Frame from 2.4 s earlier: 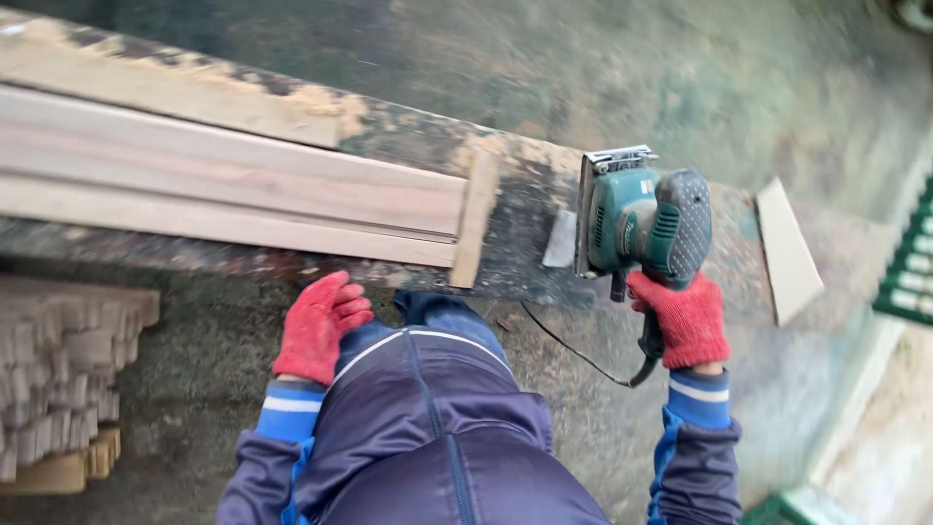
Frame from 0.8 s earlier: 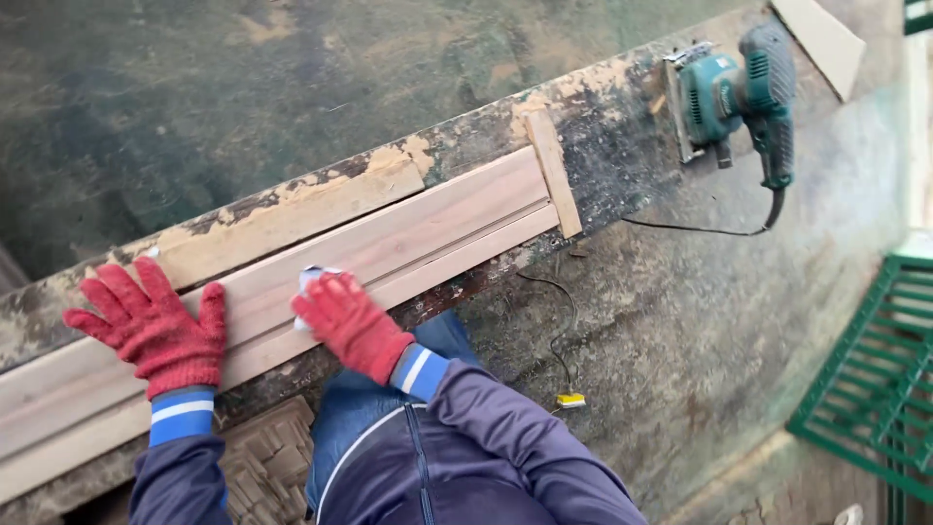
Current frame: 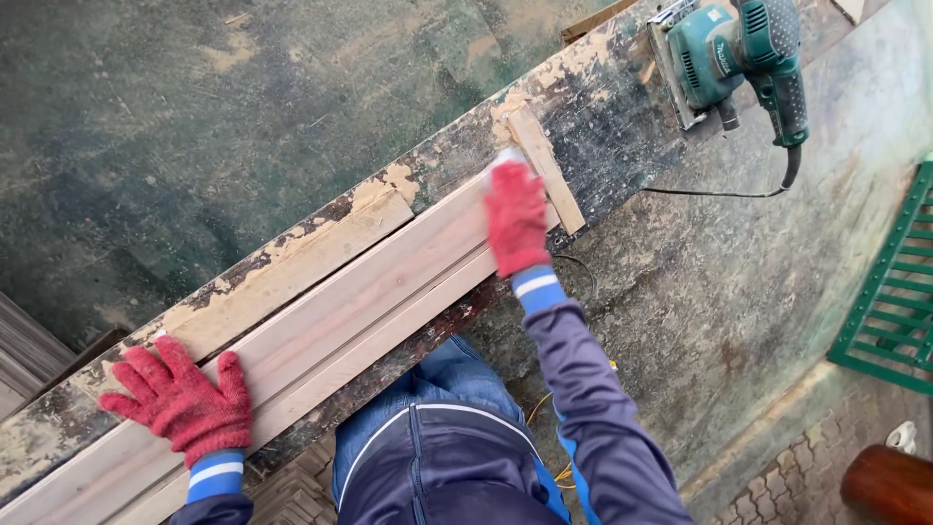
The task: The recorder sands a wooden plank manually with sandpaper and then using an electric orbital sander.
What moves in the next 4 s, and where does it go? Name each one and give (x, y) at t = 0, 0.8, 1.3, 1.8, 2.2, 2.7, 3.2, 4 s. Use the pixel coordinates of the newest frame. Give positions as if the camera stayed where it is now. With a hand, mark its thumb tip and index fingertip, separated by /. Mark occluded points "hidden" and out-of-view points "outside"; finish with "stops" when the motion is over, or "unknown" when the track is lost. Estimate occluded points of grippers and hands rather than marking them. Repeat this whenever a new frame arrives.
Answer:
folded piece of sandpaper: (509, 168) (383, 310) (341, 334) (340, 317) (449, 203) (490, 231) (448, 255) (508, 169)
left hand: (231, 356)/(161, 338) (204, 356)/(125, 336) (211, 357)/(132, 338) (212, 356)/(132, 340) (211, 353)/(131, 336) (217, 351)/(139, 334) (228, 349)/(153, 332) (229, 348)/(155, 334)
right hand: (489, 197)/(491, 170) (385, 327)/(381, 296) (358, 348)/(341, 327) (351, 324)/(339, 309) (440, 239)/(444, 212) (476, 246)/(485, 232) (448, 271)/(455, 256) (493, 197)/(493, 177)

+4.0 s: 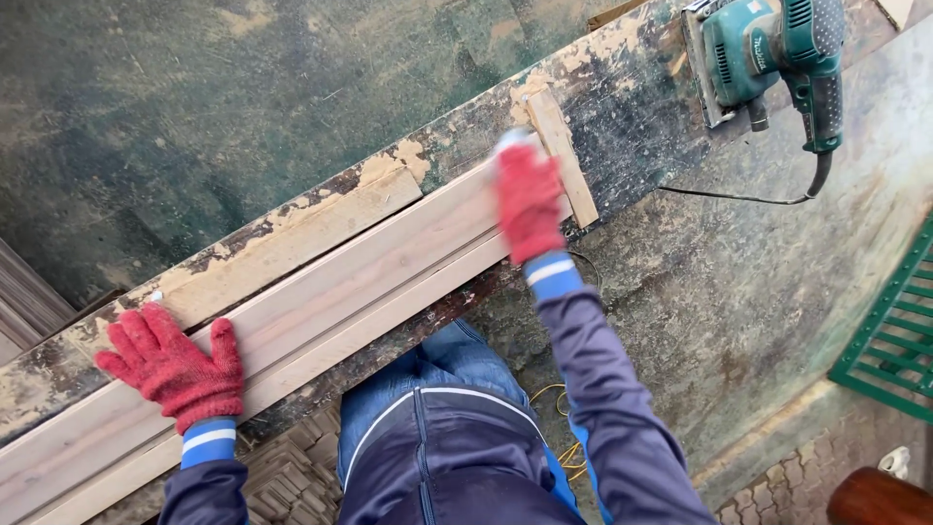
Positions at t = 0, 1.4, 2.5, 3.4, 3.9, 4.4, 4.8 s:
folded piece of sandpaper: (516, 150) (554, 172) (423, 191) (122, 396) (235, 305) (234, 322) (336, 208)
left hand: (223, 322)/(147, 305) (236, 316)/(161, 304) (46, 427)/outside (59, 381)/outside (52, 375)/outside stops
right hand: (498, 179)/(499, 159) (527, 178)/(538, 168) (411, 227)/(405, 203) (140, 411)/(119, 395) (247, 333)/(219, 317) (235, 353)/(225, 334) (329, 237)/(325, 216)

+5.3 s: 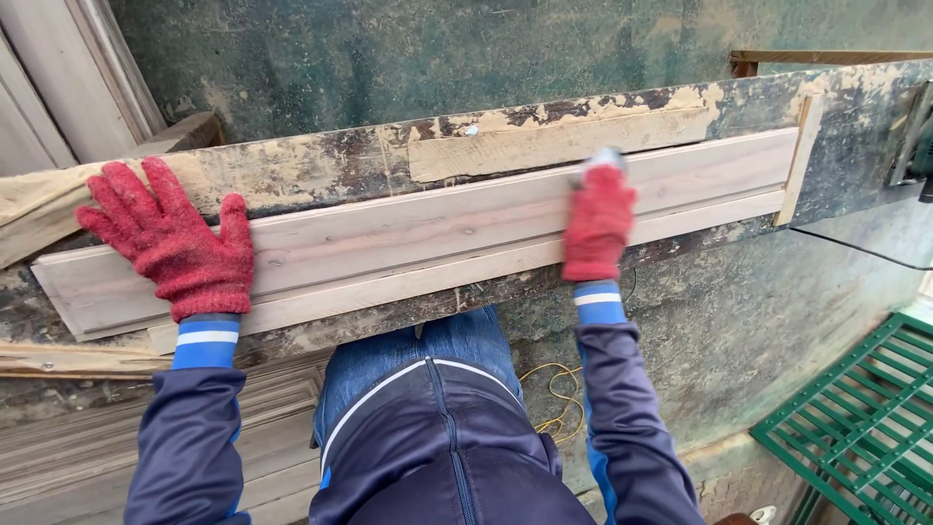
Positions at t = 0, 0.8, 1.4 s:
folded piece of sandpaper: (602, 169) (584, 243) (333, 254)
left hand: (239, 192)/(153, 155) (258, 228)/(158, 244) (231, 250)/(156, 268)
right hand: (567, 195)/(568, 177) (577, 274)/(562, 248) (363, 278)/(328, 268)

